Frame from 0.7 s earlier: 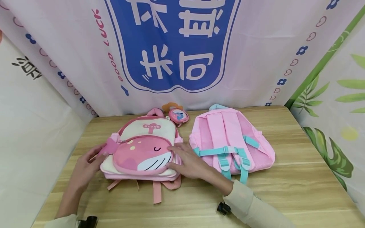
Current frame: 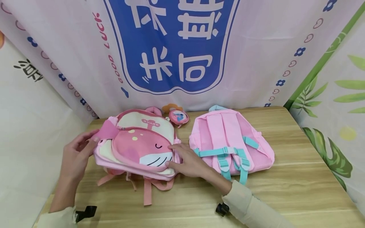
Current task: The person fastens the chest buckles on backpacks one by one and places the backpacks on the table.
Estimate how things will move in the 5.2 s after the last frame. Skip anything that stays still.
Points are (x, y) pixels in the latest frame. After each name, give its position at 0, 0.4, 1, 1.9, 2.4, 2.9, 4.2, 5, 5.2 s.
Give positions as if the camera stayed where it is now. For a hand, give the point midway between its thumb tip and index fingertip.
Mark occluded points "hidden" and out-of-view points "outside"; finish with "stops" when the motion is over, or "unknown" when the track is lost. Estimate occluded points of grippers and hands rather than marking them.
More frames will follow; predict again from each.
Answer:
pink whale backpack with peach straps: (139, 145) (138, 142) (138, 139) (138, 138) (137, 138) (138, 138) (146, 139) (160, 141) (163, 141)
left hand: (95, 134) (96, 127) (101, 124) (111, 121) (117, 119) (119, 119) (130, 120) (158, 131) (161, 133)
right hand: (162, 155) (161, 153) (160, 153) (157, 156) (155, 158) (154, 159) (160, 147) (169, 128) (171, 128)

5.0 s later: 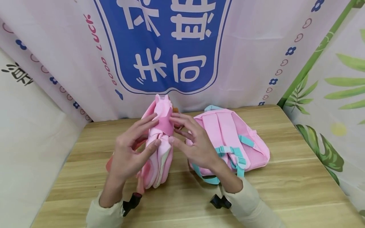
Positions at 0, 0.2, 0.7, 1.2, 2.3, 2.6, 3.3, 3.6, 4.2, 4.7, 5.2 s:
pink whale backpack with peach straps: (156, 142) (158, 142) (164, 142) (170, 141) (174, 142) (172, 143) (165, 146) (160, 147) (154, 148) stops
left hand: (154, 132) (156, 134) (163, 140) (155, 139) (135, 144) (135, 150) (132, 154) (126, 155) (118, 154) stops
right hand: (165, 128) (166, 129) (174, 125) (184, 122) (195, 129) (197, 131) (189, 141) (185, 146) (178, 151) stops

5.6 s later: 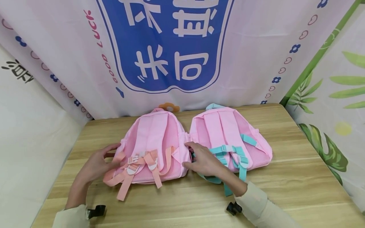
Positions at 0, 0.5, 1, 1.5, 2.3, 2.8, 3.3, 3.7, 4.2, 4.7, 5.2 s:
left hand: (119, 153) (118, 153) (116, 151) (127, 158) (122, 158) (112, 154) (113, 155) (114, 155) (115, 155) (122, 156) (123, 157)
right hand: (179, 153) (179, 153) (178, 151) (169, 147) (168, 146) (168, 145) (167, 144) (156, 144) (142, 150) (139, 154) (142, 155)

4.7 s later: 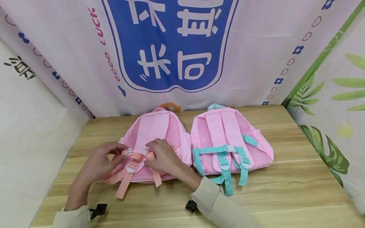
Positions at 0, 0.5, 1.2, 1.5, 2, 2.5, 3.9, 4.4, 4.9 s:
left hand: (123, 155) (124, 156) (124, 156) (123, 155) (123, 155) (124, 153) (144, 147) stops
right hand: (141, 153) (143, 154) (144, 154) (146, 151) (148, 149) (152, 146) (157, 147) stops

